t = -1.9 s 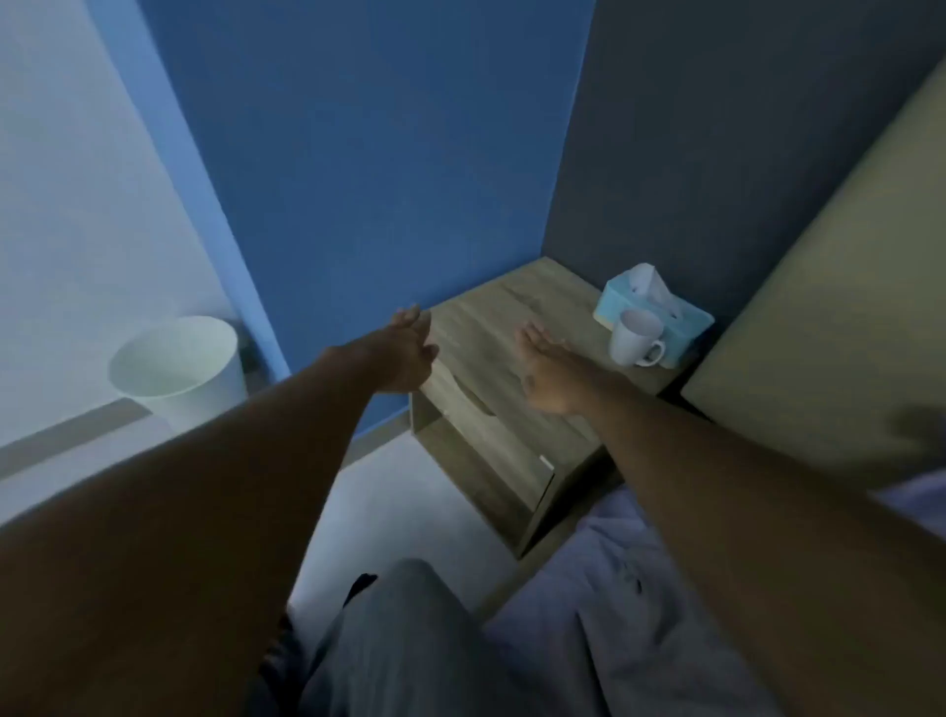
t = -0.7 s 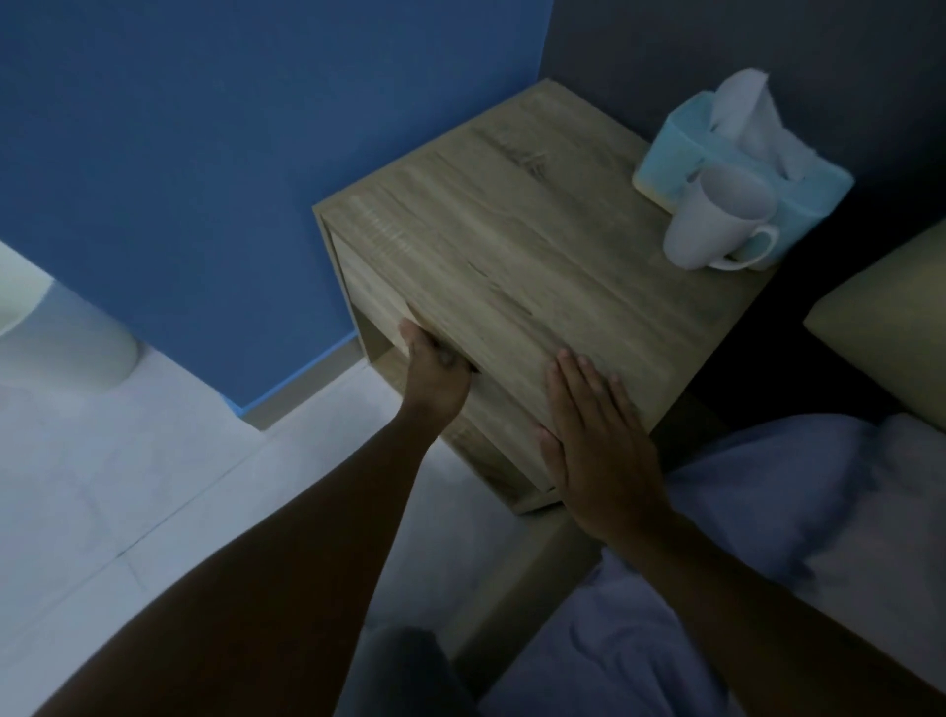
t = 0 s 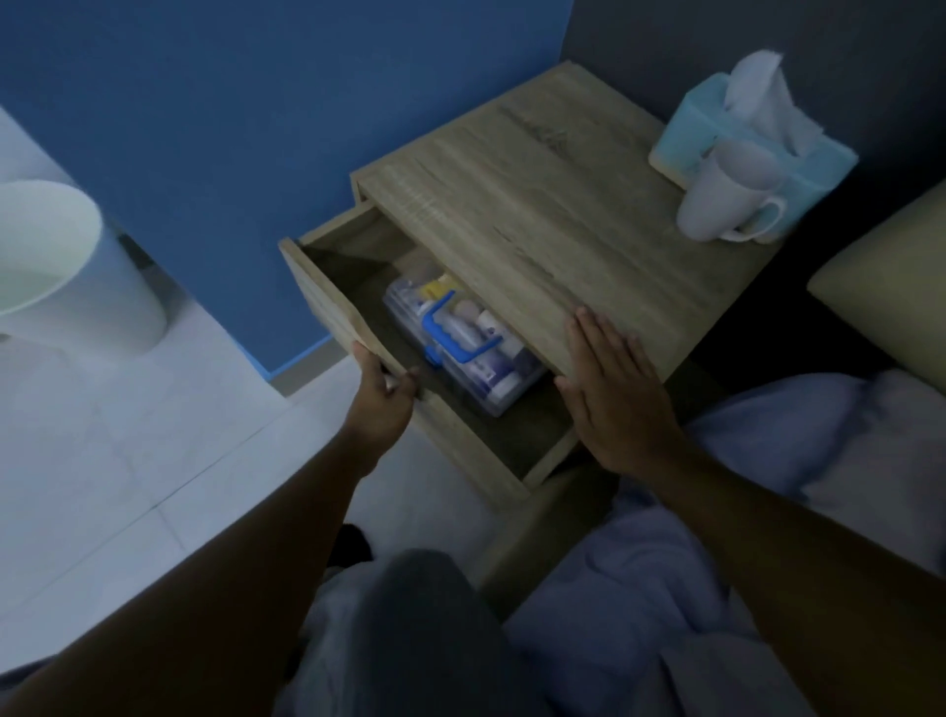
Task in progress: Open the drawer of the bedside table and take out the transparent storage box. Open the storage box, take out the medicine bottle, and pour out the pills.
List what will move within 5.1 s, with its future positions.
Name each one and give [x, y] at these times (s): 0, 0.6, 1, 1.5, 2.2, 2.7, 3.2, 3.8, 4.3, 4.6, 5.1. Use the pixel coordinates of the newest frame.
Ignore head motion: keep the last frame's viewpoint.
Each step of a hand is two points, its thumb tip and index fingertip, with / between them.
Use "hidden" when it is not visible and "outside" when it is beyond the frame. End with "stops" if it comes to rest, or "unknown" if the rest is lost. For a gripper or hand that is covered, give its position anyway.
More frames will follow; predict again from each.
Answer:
wooden drawer: [414, 373] [391, 400] [427, 392] stops
transparent storage box with blue handle: [464, 337] [464, 337] [464, 337] [464, 337] [413, 363] [433, 160] [471, 141] [460, 144] [454, 137] stops
left hand: [417, 371]/[381, 337] [360, 423]/[309, 384] [372, 402]/[283, 338] [366, 339]/[351, 301] [343, 297]/[344, 299] [326, 30]/[292, 34] [404, 43]/[374, 37] [400, 100]/[373, 52] [390, 137]/[363, 122] [420, 144]/[417, 164] [398, 190]/[407, 171]
right hand: [566, 376]/[579, 322] [564, 386]/[577, 327] [564, 381]/[579, 322] [462, 384]/[495, 340] [463, 366]/[482, 358] [511, 162]/[530, 167] [547, 124]/[555, 132] [497, 143]/[550, 103] [475, 170]/[544, 115] [471, 175]/[539, 122] [469, 210]/[548, 110]

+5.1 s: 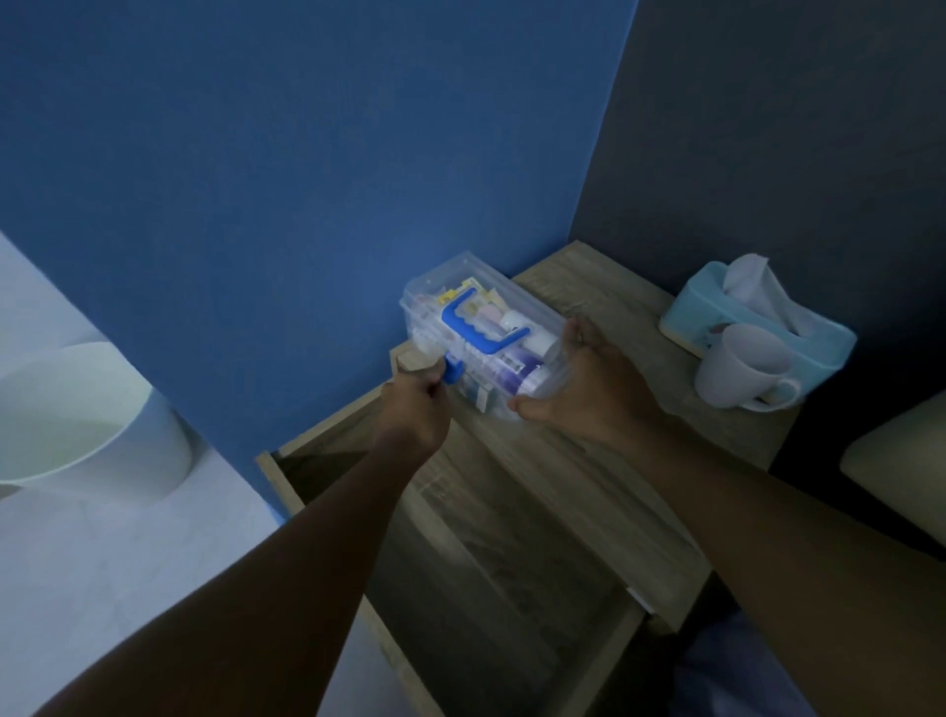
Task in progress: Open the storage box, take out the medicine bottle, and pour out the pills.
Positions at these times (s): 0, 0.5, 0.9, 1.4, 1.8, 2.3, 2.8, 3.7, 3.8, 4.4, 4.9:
small clear medicine bottle: hidden hidden hidden hidden hidden [487, 306] [549, 351] [602, 405] [595, 415] [578, 421] [612, 449]
pink bottle cap: [486, 319] [486, 319] [486, 319] [486, 319] [478, 308] [470, 295] [567, 340] [661, 413] [642, 420] [615, 405] [687, 483]
left hand: [436, 378]/[444, 357] [446, 407]/[443, 325] [444, 406]/[444, 323] [446, 405]/[441, 325] [442, 393]/[436, 320] [439, 389]/[432, 323] [503, 341]/[501, 321] [590, 406]/[622, 404] [581, 404]/[610, 413] [559, 416]/[586, 409] [626, 461]/[616, 433]
right hand: [504, 404]/[570, 312] [574, 300]/[576, 257] [631, 280]/[642, 236] [615, 326]/[646, 266] [489, 311]/[474, 295] [488, 305]/[474, 286] [555, 361]/[556, 318] [600, 402]/[610, 372] [601, 407]/[599, 372] [611, 414]/[582, 362] [661, 479]/[682, 481]

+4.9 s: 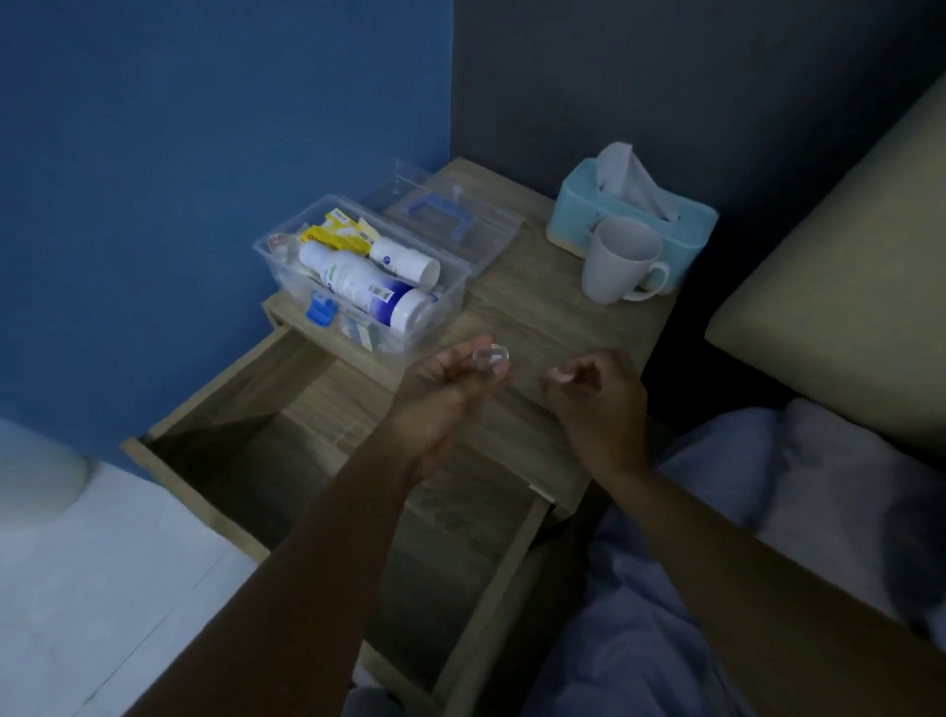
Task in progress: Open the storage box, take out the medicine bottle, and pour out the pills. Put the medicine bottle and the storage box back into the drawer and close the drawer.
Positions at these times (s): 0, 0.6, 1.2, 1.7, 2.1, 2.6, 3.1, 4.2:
white mug: [621, 260] [621, 260] [621, 260] [621, 260] [610, 259] [562, 286] [554, 313] [549, 321]
left hand: [502, 365]/[496, 342] [508, 368]/[499, 343] [493, 398]/[467, 357] [496, 411]/[465, 361] [497, 413]/[465, 360] [493, 414]/[462, 362] [491, 413]/[461, 361] [335, 339]/[308, 286]
right hand: [546, 378]/[564, 376] [541, 404]/[553, 374] [552, 389]/[569, 358] [600, 273]/[629, 222] [584, 266]/[635, 225] [539, 314]/[568, 244] [536, 346]/[560, 266] [427, 148]/[475, 168]

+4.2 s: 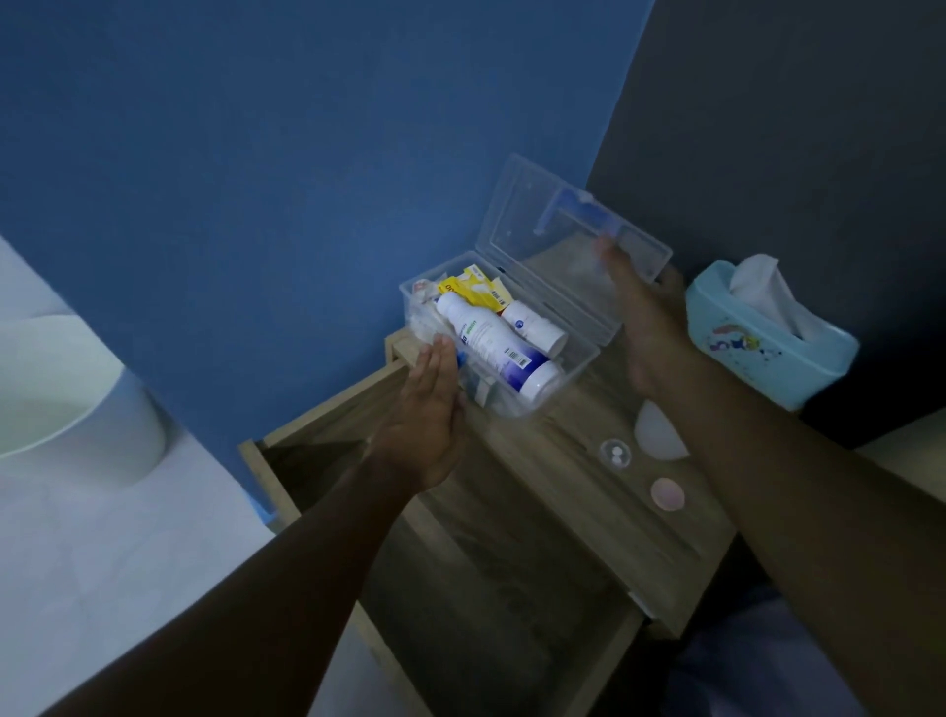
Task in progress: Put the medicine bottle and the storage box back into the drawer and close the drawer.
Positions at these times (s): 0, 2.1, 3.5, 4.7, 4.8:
transparent storage box with blue handle: [500, 328] [497, 326] [456, 481] [455, 564] [461, 571]
left hand: [464, 392]/[448, 336] [468, 387]/[436, 324] [375, 393]/[339, 384] [392, 518]/[376, 488] [389, 526]/[372, 474]
right hand: [605, 238]/[629, 257] [512, 382]/[518, 337] [553, 475]/[558, 473] [537, 566]/[541, 560] [543, 577]/[534, 575]

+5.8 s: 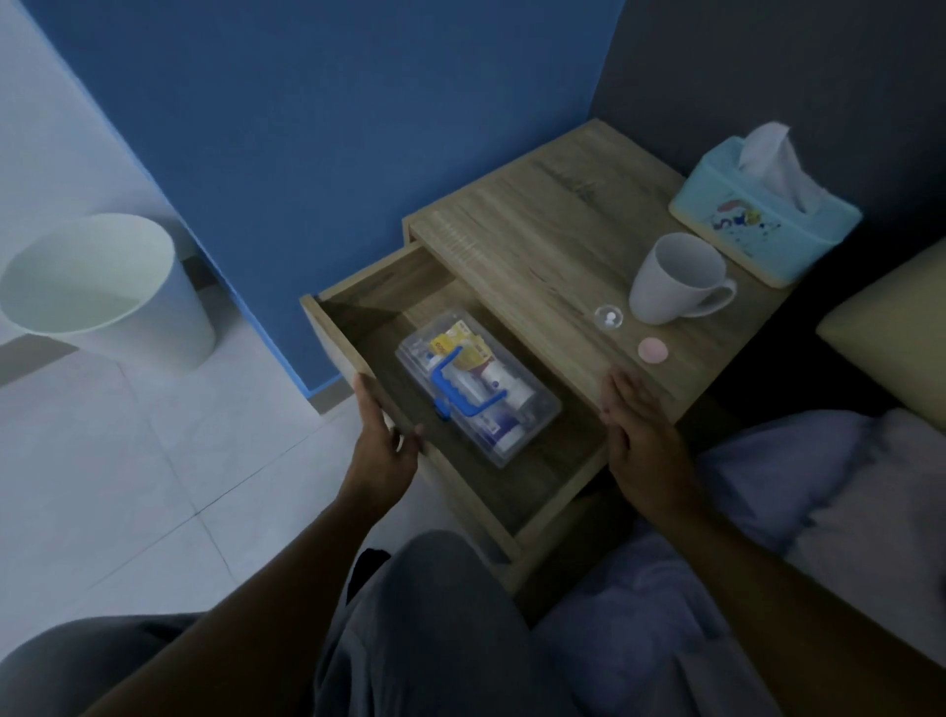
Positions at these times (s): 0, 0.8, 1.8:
wooden drawer: [443, 407] [500, 358] [515, 387]
left hand: [425, 425]/[368, 366] [512, 351]/[465, 310] [493, 332]/[478, 290]
right hand: [610, 419]/[609, 383] [608, 412]/[609, 381] [600, 388]/[577, 341]

